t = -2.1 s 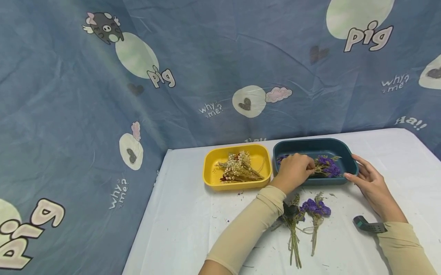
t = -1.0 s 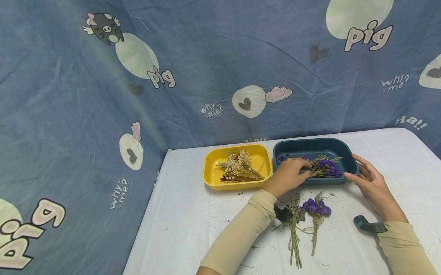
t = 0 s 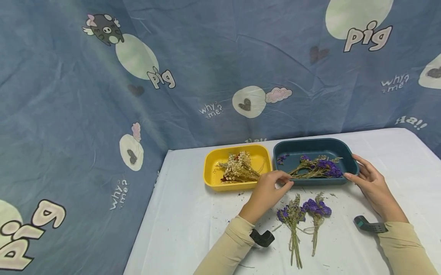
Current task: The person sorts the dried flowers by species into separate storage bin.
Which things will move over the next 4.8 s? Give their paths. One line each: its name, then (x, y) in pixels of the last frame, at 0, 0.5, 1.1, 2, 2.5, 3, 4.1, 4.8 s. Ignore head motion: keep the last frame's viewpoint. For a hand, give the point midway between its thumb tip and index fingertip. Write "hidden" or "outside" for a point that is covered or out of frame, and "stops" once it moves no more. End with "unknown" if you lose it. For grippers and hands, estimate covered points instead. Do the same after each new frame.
left hand: (285, 180) (283, 207) (286, 228) (281, 226) (283, 229) (280, 228) (277, 225) (275, 219)

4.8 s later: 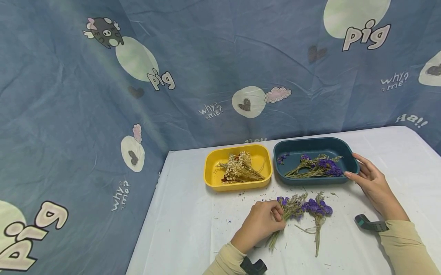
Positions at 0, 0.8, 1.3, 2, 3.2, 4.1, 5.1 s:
purple dried flower bunch with green stems: (287, 213) (286, 209) (286, 206) (287, 209) (284, 209) (280, 195) (285, 186)
left hand: (275, 219) (276, 213) (277, 213) (278, 212) (271, 213) (267, 200) (273, 189)

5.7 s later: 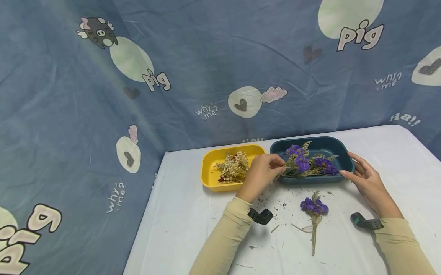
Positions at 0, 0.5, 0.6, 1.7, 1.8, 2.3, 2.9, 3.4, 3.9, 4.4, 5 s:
purple dried flower bunch with green stems: (292, 163) (304, 155) (305, 155) (304, 157) (303, 158) stops
left hand: (278, 167) (289, 157) (291, 156) (290, 156) (289, 156) (289, 158) (288, 158) (282, 169) (294, 199) (305, 220) (307, 223)

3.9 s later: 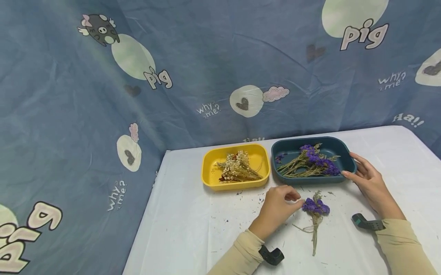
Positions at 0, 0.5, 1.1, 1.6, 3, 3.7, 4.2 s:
purple dried flower bunch tied with twine: (316, 215) (316, 215) (317, 216) (317, 216) (319, 217) (316, 211) (312, 200)
left hand: (295, 199) (306, 220) (309, 224) (304, 222) (304, 222) (301, 216) (297, 206)

